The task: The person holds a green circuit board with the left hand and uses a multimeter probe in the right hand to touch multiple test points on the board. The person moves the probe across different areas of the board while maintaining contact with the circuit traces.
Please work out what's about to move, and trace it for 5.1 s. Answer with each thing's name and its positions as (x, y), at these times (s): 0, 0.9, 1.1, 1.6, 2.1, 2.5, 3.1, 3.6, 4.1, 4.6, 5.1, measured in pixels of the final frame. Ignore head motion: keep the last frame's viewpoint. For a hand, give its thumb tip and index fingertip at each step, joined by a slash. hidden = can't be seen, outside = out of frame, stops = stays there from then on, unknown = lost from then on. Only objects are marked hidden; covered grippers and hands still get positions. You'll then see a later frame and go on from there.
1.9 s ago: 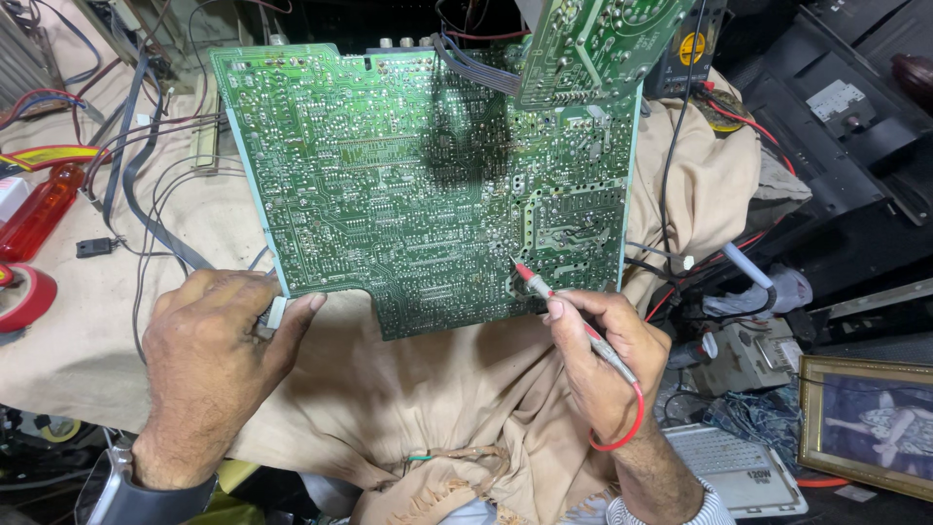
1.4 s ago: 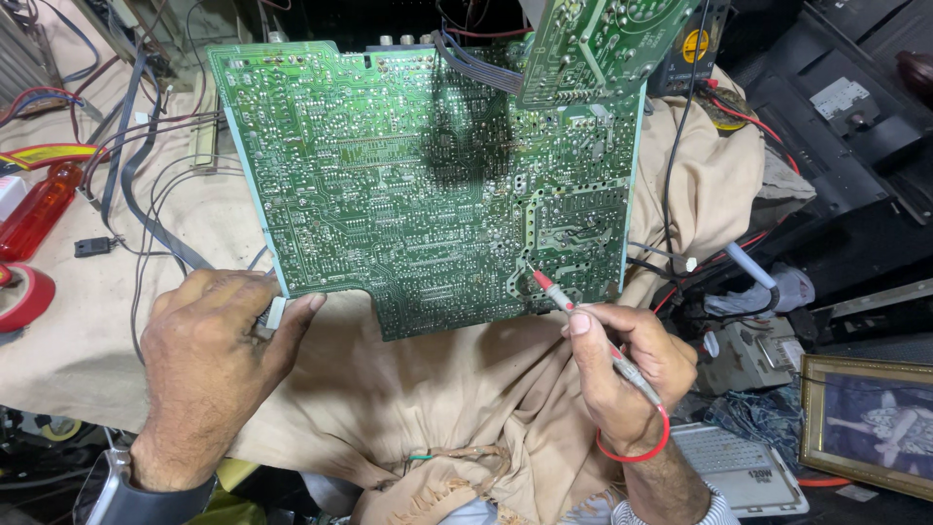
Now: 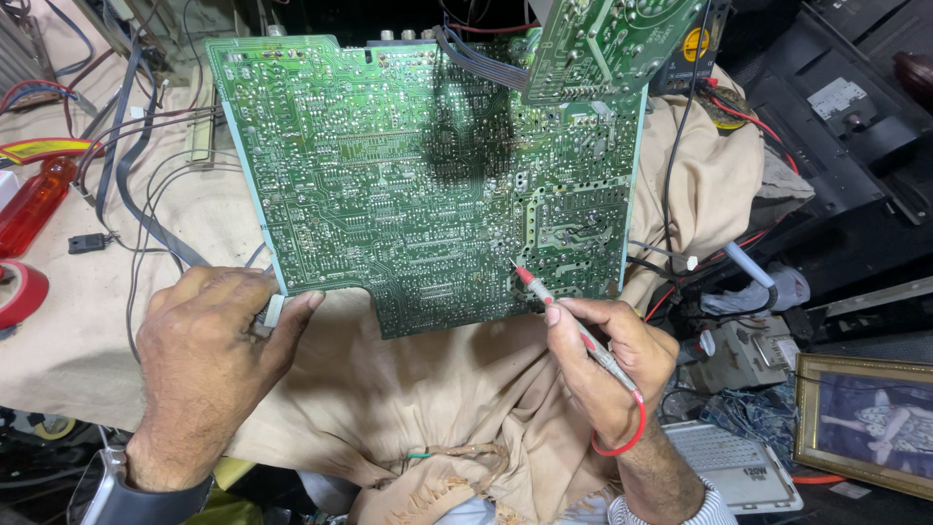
red and grey multimeter probe: (577, 330) (564, 329) (569, 328) (572, 324) (572, 338) (573, 333) (566, 329) (566, 325) (617, 370) (608, 357) (578, 343)
right hand: (555, 313)/(567, 300) (545, 321)/(556, 309) (549, 319)/(561, 306) (550, 315)/(562, 302) (552, 330)/(564, 308) (551, 325)/(561, 303) (544, 325)/(555, 304) (538, 321)/(553, 303) (596, 353)/(613, 345) (583, 350)/(601, 333) (559, 343)/(567, 323)

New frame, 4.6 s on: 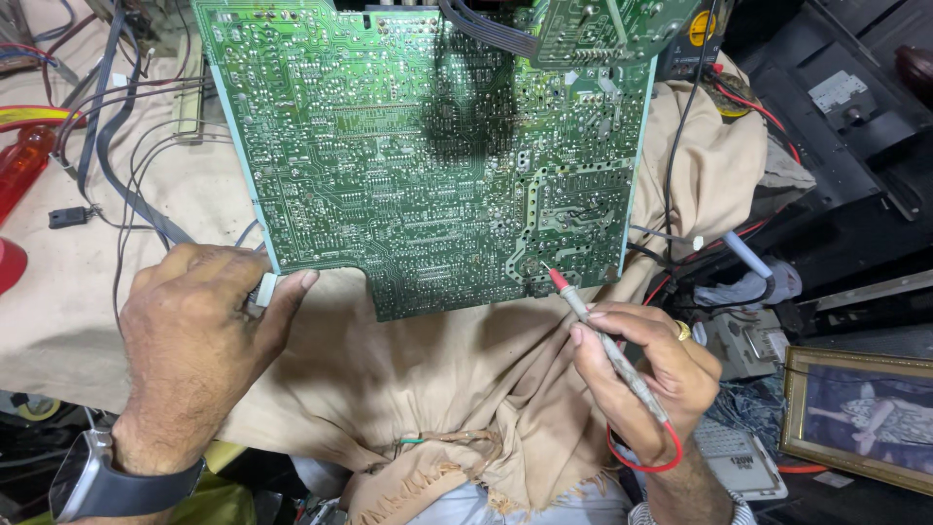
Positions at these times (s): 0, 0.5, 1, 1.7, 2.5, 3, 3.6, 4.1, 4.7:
red and grey multimeter probe: (605, 341) (576, 327) (572, 321) (574, 322) (583, 316) (577, 318) (570, 320) stops
right hand: (580, 334)/(599, 316) (555, 327)/(565, 307) (553, 320)/(562, 303) (554, 318)/(563, 300) (561, 313)/(573, 294) (553, 316)/(565, 298) (550, 321)/(557, 299) (547, 319)/(552, 299) (543, 319)/(550, 301)

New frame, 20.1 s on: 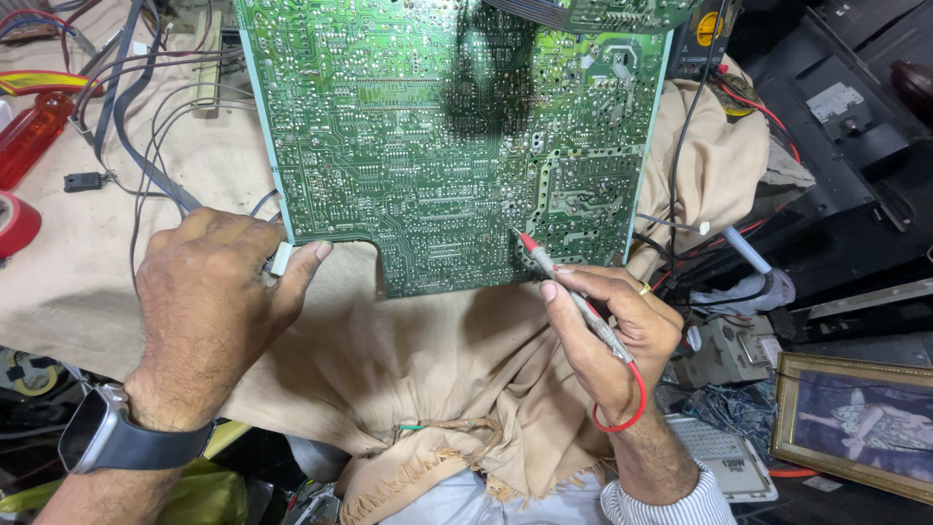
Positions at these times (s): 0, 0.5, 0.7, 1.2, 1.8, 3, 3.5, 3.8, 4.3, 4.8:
large green circuit board: (446, 128) (446, 129) (445, 131) (435, 137) (431, 142) (433, 141) (425, 138) (426, 138) (436, 136) (443, 130)
left hand: (320, 257)/(280, 241) (320, 256)/(279, 243) (320, 256)/(277, 244) (311, 257)/(265, 245) (307, 258)/(265, 243) (307, 260)/(265, 247) (305, 260)/(260, 247) (309, 257)/(263, 245) (312, 258)/(265, 244) (319, 255)/(276, 245)

